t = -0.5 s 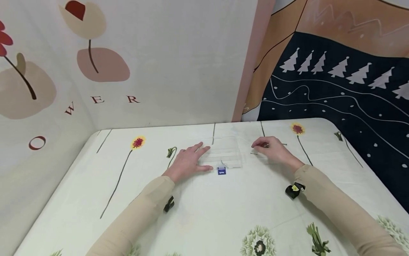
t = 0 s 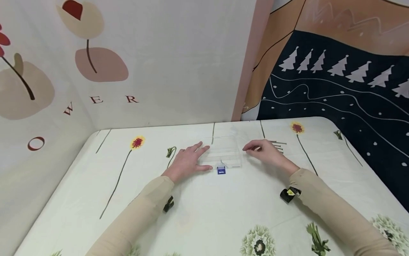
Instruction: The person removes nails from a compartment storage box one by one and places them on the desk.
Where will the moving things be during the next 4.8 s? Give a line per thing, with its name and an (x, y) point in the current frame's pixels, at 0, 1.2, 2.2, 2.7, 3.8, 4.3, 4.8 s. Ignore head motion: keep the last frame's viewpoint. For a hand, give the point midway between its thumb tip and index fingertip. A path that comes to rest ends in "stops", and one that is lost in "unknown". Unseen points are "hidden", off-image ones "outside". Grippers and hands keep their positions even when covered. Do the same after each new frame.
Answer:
right hand: (240, 151) (232, 167) (232, 168) (231, 168) (228, 165) (228, 166) (230, 168)

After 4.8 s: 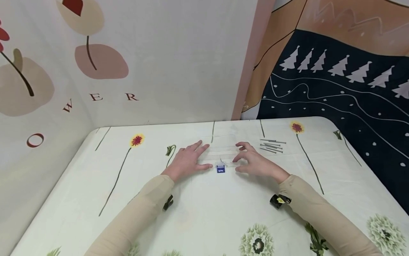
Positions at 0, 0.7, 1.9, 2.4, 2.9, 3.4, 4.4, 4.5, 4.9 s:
small metal nail: (235, 165) (232, 166) (239, 162) (243, 157) (251, 153) (254, 152) hidden hidden hidden
right hand: (230, 167) (228, 167) (236, 162) (240, 157) (248, 153) (252, 152) (244, 155) (242, 155) (231, 158)

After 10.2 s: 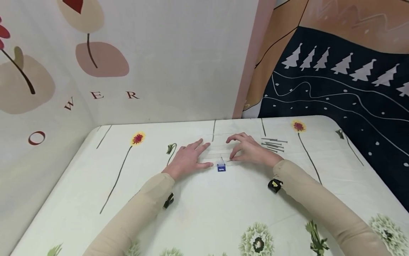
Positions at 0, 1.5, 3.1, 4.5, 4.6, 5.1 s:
small metal nail: (229, 161) (243, 150) (254, 151) hidden hidden hidden
right hand: (226, 161) (239, 150) (252, 156) (225, 159) (222, 159) (220, 164)

